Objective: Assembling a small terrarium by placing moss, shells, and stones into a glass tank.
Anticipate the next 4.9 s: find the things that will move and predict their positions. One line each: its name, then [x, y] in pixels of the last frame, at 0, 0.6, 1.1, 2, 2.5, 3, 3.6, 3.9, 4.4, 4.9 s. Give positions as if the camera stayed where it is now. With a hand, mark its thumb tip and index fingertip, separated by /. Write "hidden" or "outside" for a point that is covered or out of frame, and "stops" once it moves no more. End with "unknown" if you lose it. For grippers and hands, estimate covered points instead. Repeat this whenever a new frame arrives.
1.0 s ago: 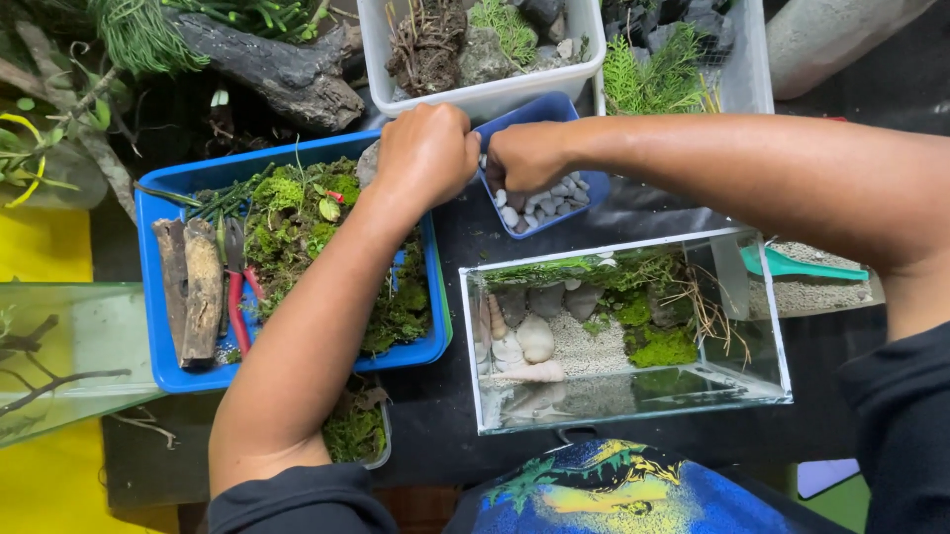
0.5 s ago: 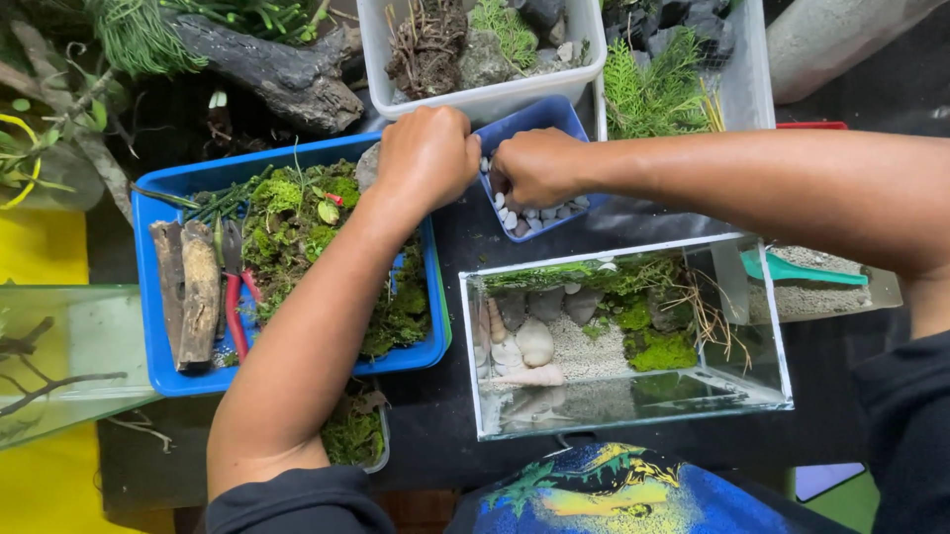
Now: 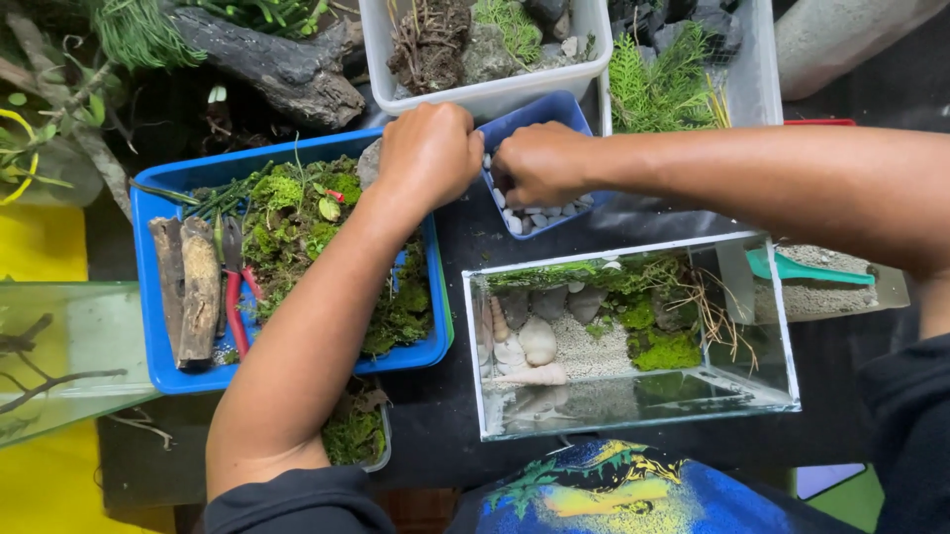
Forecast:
small blue tub of white pebbles: [543, 169] [538, 171] [518, 176] [524, 154] [519, 158] [522, 158] stops
small white pebble: hidden hidden hidden hidden hidden hidden hidden [579, 164] [612, 230] [631, 249]
left hand: [473, 133]/[459, 154] [493, 128]/[457, 136] [449, 178]/[437, 189] [473, 166]/[447, 192] [480, 163]/[449, 180] [473, 161]/[458, 181] [488, 140]/[460, 175] [574, 187]/[586, 192] [610, 245]/[606, 264] [630, 256]/[626, 272]
right hand: [511, 199]/[511, 194] [566, 142]/[581, 160] [592, 148]/[600, 176] [577, 134]/[600, 136] [556, 158]/[545, 163] [550, 154]/[546, 153] [545, 150]/[548, 139] [576, 162]/[588, 150] [607, 238]/[610, 208] [631, 267]/[651, 220]

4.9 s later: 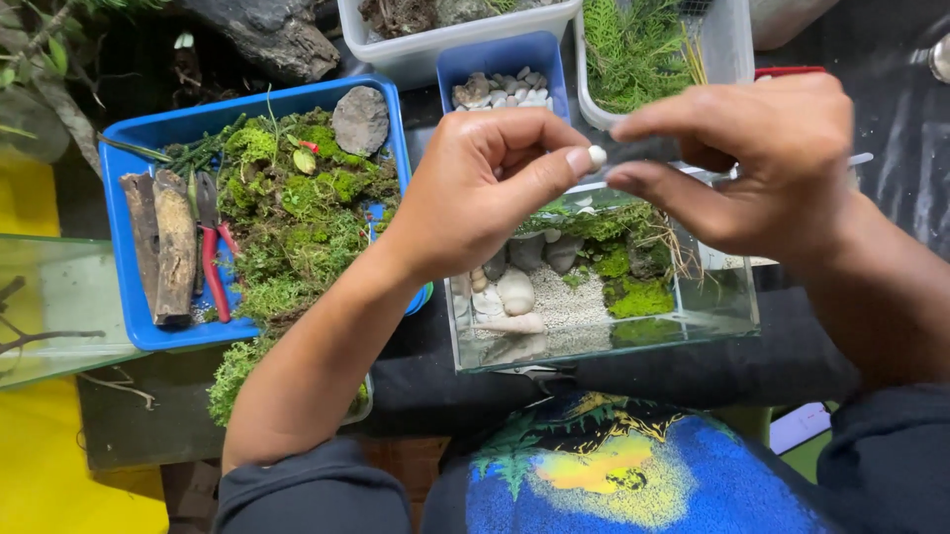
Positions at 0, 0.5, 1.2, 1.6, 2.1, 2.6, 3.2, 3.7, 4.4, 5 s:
left hand: [595, 160]/[593, 183] [582, 258]/[574, 275] [535, 223]/[547, 228] [512, 211]/[533, 220] [500, 216]/[522, 221] [503, 210]/[519, 217] [476, 163]/[546, 149] [554, 228]/[547, 111] [436, 234]/[476, 131] [458, 223]/[498, 140]
right hand: [600, 183]/[618, 135] [584, 261]/[601, 248] [630, 292]/[623, 285] [578, 291]/[569, 312] [544, 280]/[533, 290] [545, 292]/[522, 298] [534, 260]/[544, 247] [538, 220]/[551, 228] [517, 301]/[524, 299] [526, 304]/[519, 307]

